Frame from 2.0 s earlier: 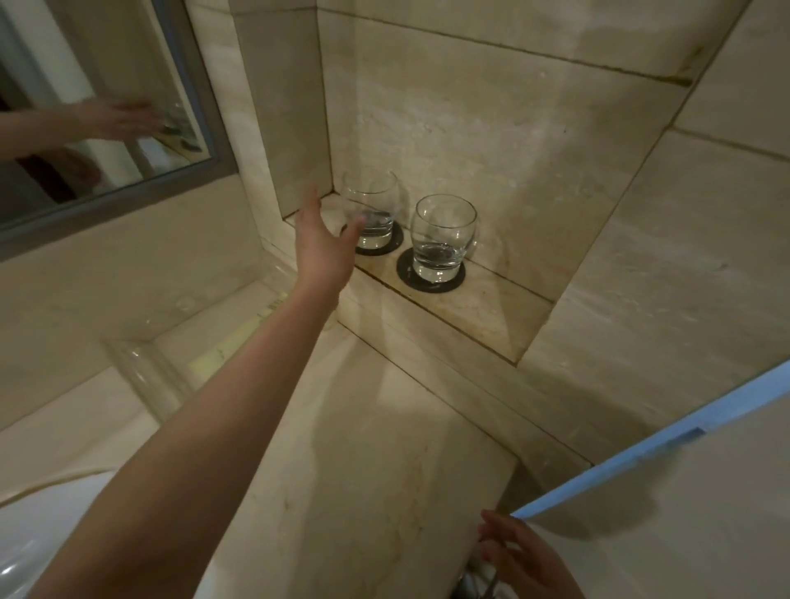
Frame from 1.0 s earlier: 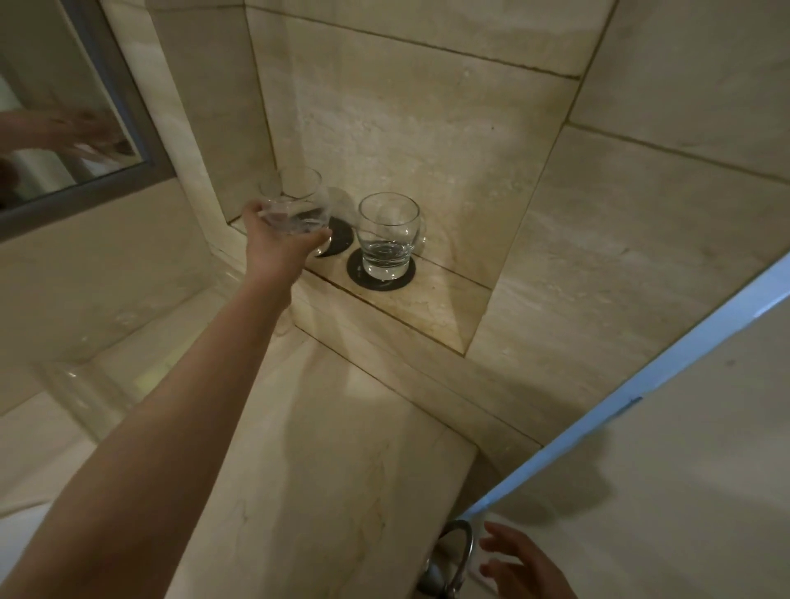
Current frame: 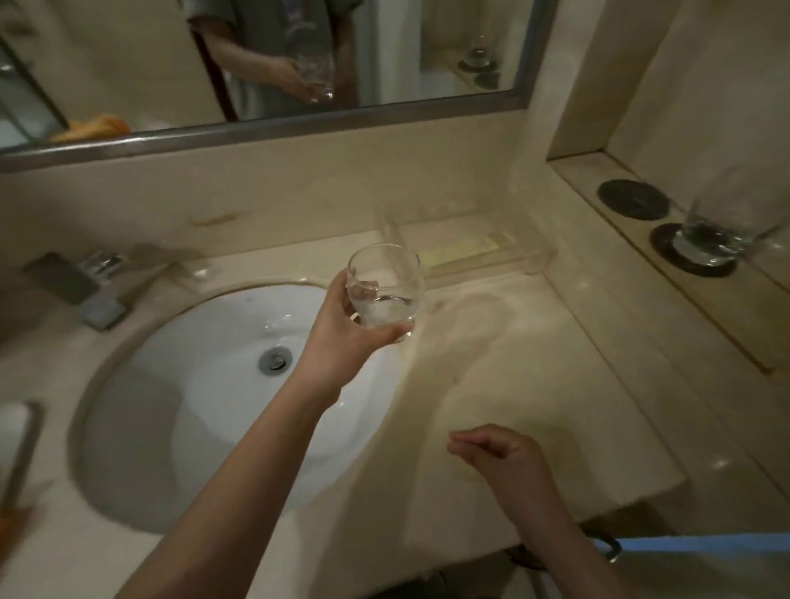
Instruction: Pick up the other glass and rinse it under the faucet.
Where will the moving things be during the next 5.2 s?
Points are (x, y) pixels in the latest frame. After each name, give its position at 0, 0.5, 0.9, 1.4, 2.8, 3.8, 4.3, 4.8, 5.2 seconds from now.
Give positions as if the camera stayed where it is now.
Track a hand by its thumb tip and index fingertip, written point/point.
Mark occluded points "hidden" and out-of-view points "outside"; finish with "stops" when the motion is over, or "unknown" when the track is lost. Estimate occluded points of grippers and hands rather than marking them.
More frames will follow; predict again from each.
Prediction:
clear drinking glass: (385, 289) (239, 339) (157, 370) (122, 387) (130, 341) (147, 348) (163, 353) stops
chrome faucet handle: (109, 264) (109, 264) (109, 264) (109, 264) (117, 260) (124, 260) stops
left hand: (412, 330)/(381, 274) (283, 368)/(235, 320) (201, 392)/(146, 356) (166, 402)/(130, 376) (161, 336)/(123, 318) (145, 316)/(171, 343) (128, 323)/(178, 342) (146, 329)/(149, 342) (131, 330)/(158, 339)
right hand: (447, 450)/(447, 446) (354, 444)/(347, 445) (289, 434)/(280, 424) (178, 330)/(173, 322) (131, 254)/(130, 257) (144, 324)/(159, 333) (140, 347)/(184, 334) (151, 334)/(186, 336) (160, 331)/(193, 342)

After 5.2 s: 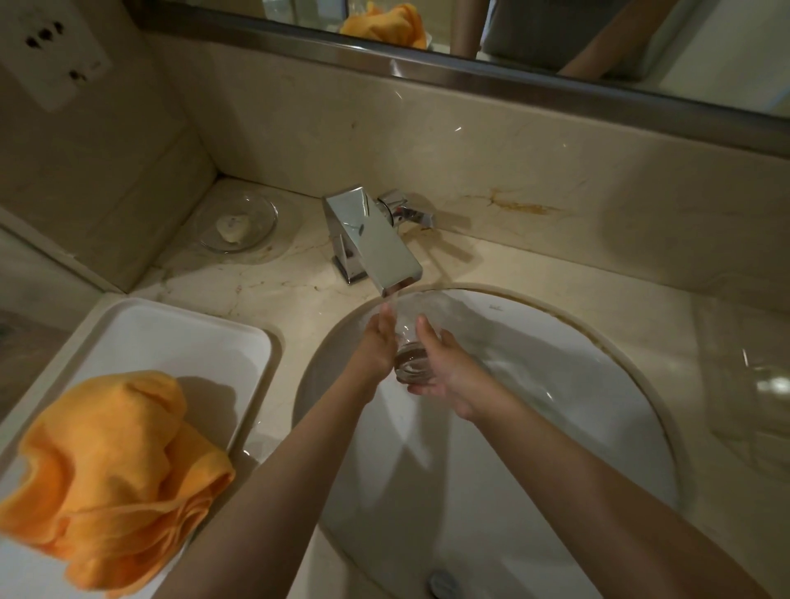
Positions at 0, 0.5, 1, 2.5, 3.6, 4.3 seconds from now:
clear drinking glass: (410, 345) (405, 350) (415, 352) (417, 361) (403, 356) (410, 350)
left hand: (390, 301)/(396, 310) (385, 288)/(412, 315) (419, 301)/(402, 317) (385, 307)/(431, 320) (388, 309)/(411, 321) (389, 305)/(404, 317)
right hand: (415, 314)/(423, 325) (409, 318)/(394, 341) (418, 318)/(417, 333) (397, 327)/(416, 330) (380, 343)/(406, 320) (424, 315)/(391, 346)

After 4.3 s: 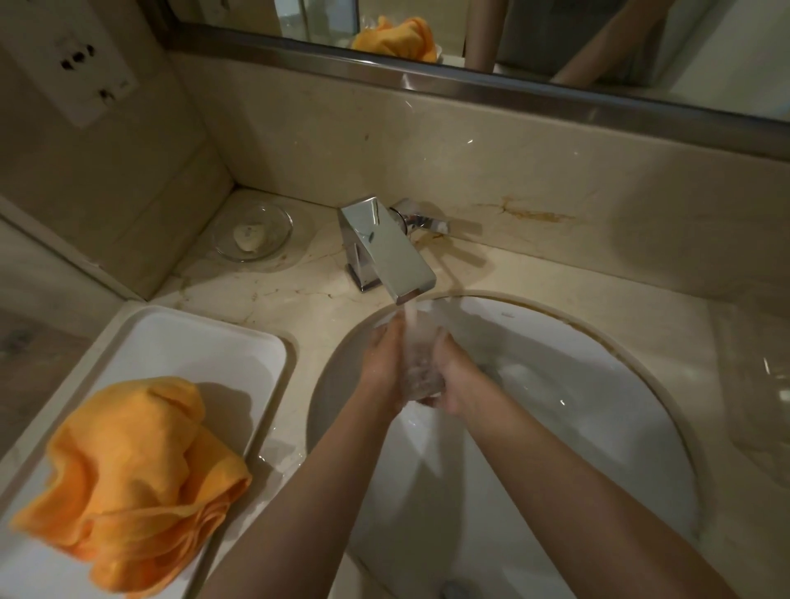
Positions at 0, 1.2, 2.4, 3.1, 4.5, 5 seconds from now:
left hand: (402, 313)/(417, 324) (422, 315)/(426, 322) (451, 353)/(413, 326) (387, 337)/(407, 336) (424, 342)/(432, 347) (417, 317)/(439, 331)
right hand: (436, 322)/(403, 353) (436, 316)/(427, 314) (421, 368)/(416, 313) (416, 388)/(419, 326) (419, 398)/(423, 365) (412, 343)/(442, 320)

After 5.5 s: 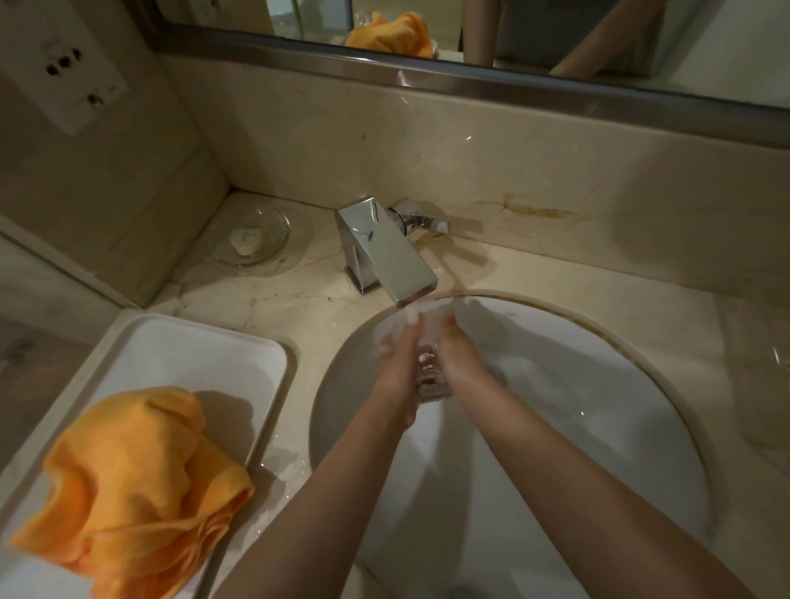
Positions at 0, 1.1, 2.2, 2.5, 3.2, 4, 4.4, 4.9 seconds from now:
clear drinking glass: (430, 361) (422, 362) (428, 365) (442, 330) (435, 339) (427, 339) (424, 359) (429, 362)
left hand: (418, 315)/(433, 332) (397, 308)/(428, 329) (402, 317)/(442, 334) (433, 317)/(455, 342) (451, 381)/(448, 358) (452, 366)/(428, 321) (416, 335)/(447, 345) (445, 342)/(451, 349)
right hand: (439, 310)/(415, 338) (405, 351)/(416, 343) (430, 328)/(417, 341) (443, 321)/(466, 318) (414, 334)/(409, 331) (399, 338)/(439, 309) (435, 296)/(412, 308) (426, 302)/(432, 341)

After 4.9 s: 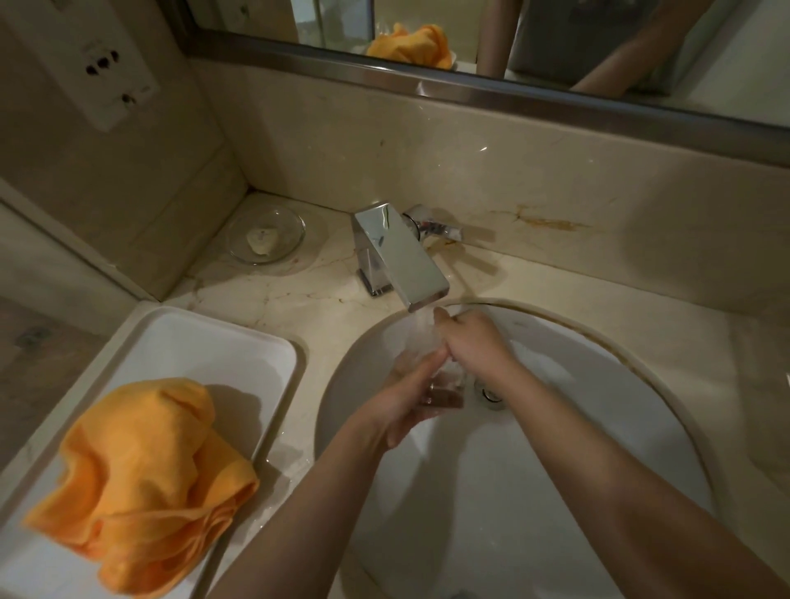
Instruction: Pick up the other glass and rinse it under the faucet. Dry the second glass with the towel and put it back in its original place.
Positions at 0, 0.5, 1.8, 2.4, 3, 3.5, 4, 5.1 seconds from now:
clear drinking glass: (437, 367) (424, 359) (432, 375) (410, 360) (424, 345) (444, 347) (436, 364) (481, 425)
left hand: (454, 347)/(458, 355) (461, 369)/(434, 343) (441, 345)/(465, 369) (408, 334)/(448, 344) (432, 324)/(418, 332) (409, 309)/(463, 329) (413, 337)/(453, 348) (362, 519)/(366, 482)
right hand: (436, 307)/(440, 346) (397, 322)/(423, 356) (448, 312)/(429, 326) (416, 332)/(411, 316) (450, 336)/(451, 360) (455, 243)/(440, 218) (444, 297)/(464, 279) (503, 480)/(483, 406)

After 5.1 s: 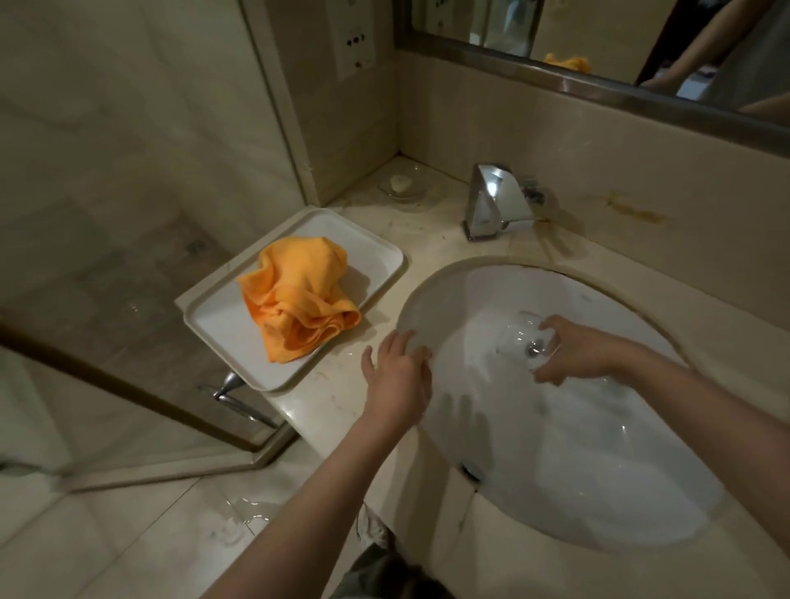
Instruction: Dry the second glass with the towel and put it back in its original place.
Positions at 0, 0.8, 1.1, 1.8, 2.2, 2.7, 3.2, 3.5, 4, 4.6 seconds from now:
clear drinking glass: (527, 341) (413, 312) (406, 304) (370, 284) (379, 274) (406, 280) (389, 288) (392, 292) (382, 270) (374, 279)
orange towel: (298, 296) (304, 296) (309, 287) (309, 288) (314, 290) (305, 263) (327, 283) (319, 275) (278, 247) (307, 295)
left hand: (421, 359)/(429, 344) (294, 266)/(297, 247) (351, 314)/(374, 267) (309, 206)/(316, 203) (290, 301)/(310, 239) (299, 201)/(303, 205) (288, 256)/(276, 259) (334, 285)/(303, 248) (220, 183)/(224, 152) (252, 305)/(251, 251)
right hand: (532, 380)/(532, 333) (393, 345)/(417, 298) (376, 330)/(412, 287) (337, 310)/(372, 263) (348, 292)/(375, 262) (378, 299)/(414, 264) (358, 309)/(396, 269) (363, 315)/(399, 274) (352, 299)/(391, 252) (347, 312)/(377, 263)

